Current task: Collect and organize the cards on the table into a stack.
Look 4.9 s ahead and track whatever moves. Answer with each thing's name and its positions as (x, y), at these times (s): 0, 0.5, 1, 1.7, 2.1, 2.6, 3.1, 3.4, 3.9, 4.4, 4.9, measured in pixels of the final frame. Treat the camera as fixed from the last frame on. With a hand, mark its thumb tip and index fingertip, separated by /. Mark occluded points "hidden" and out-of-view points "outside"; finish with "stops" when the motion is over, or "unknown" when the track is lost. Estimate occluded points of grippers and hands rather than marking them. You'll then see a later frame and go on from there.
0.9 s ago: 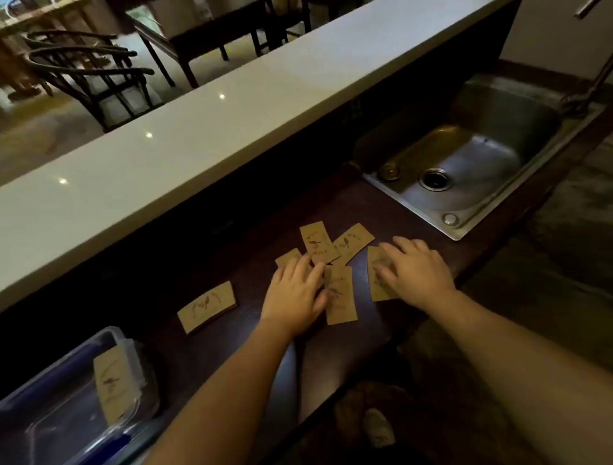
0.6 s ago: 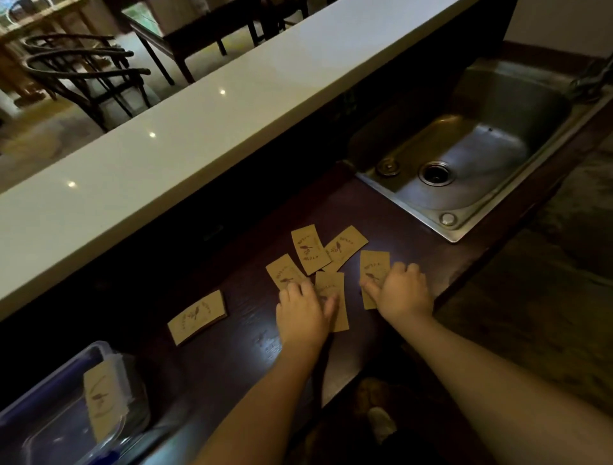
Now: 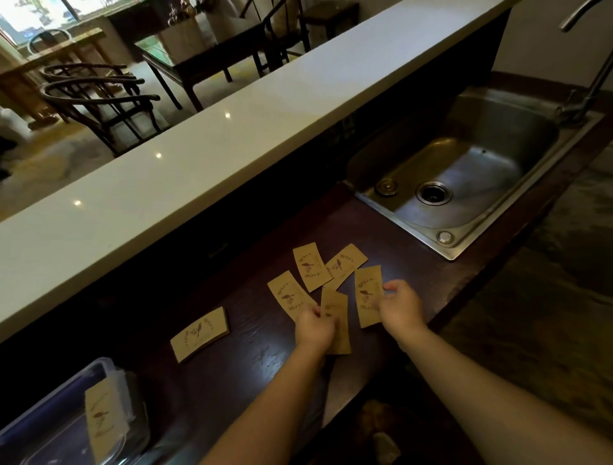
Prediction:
stack of brown printed cards: (336, 322) (340, 341) (307, 339) (271, 337) (277, 332) (254, 340) (263, 340) (277, 327) (275, 333) (271, 349) (257, 363)
brown printed card: (370, 296) (332, 325) hidden hidden hidden hidden hidden hidden hidden hidden hidden
brown printed card: (311, 267) (311, 267) (310, 267) (295, 266) (275, 329) hidden hidden hidden hidden hidden hidden
brown printed card: (291, 294) (291, 294) (291, 294) (291, 294) (291, 294) (283, 298) (274, 309) hidden hidden hidden hidden
brown printed card: (344, 265) (344, 265) (344, 265) (344, 265) (344, 265) (344, 265) (344, 265) (344, 265) (337, 269) (285, 319) hidden
left hand: (335, 321)/(329, 319) (328, 322)/(340, 314) (299, 334)/(300, 324) (242, 320)/(270, 314) (271, 324)/(273, 316) (243, 336)/(247, 327) (240, 324)/(262, 319) (270, 318)/(276, 313) (264, 324)/(270, 318) (246, 322)/(280, 316) (256, 368)/(265, 341)
right hand: (375, 298)/(381, 290) (334, 331)/(345, 325) (323, 275)/(326, 279) (302, 268)/(302, 268) (285, 318)/(286, 326) (284, 320)/(304, 294) (279, 307)/(274, 301) (281, 321)/(291, 320) (328, 280)/(365, 256) (284, 295)/(279, 287) (259, 337)/(250, 340)

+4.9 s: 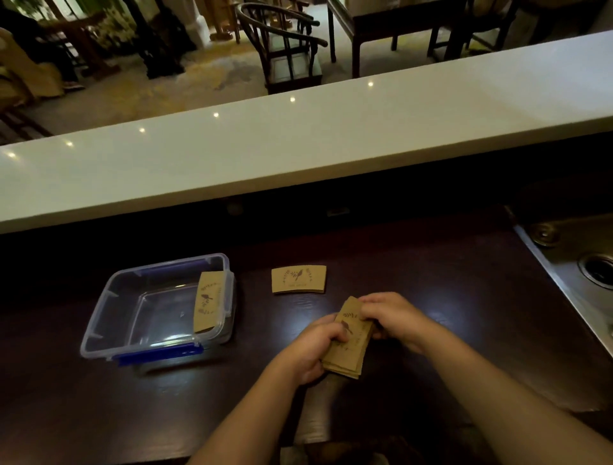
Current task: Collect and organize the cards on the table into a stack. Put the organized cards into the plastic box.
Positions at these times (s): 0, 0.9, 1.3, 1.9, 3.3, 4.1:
stack of brown printed cards: (349, 337) (300, 277) (300, 282) (301, 307) (182, 286) (189, 310)
left hand: (347, 342)/(364, 323) (284, 275)/(264, 269) (290, 286)/(278, 270) (284, 321)/(273, 287) (175, 289)/(179, 285) (185, 309)/(184, 309)
right hand: (357, 315)/(347, 312) (309, 278)/(316, 276) (306, 285)/(311, 280) (314, 322)/(321, 282) (196, 277)/(200, 273) (223, 291)/(215, 293)

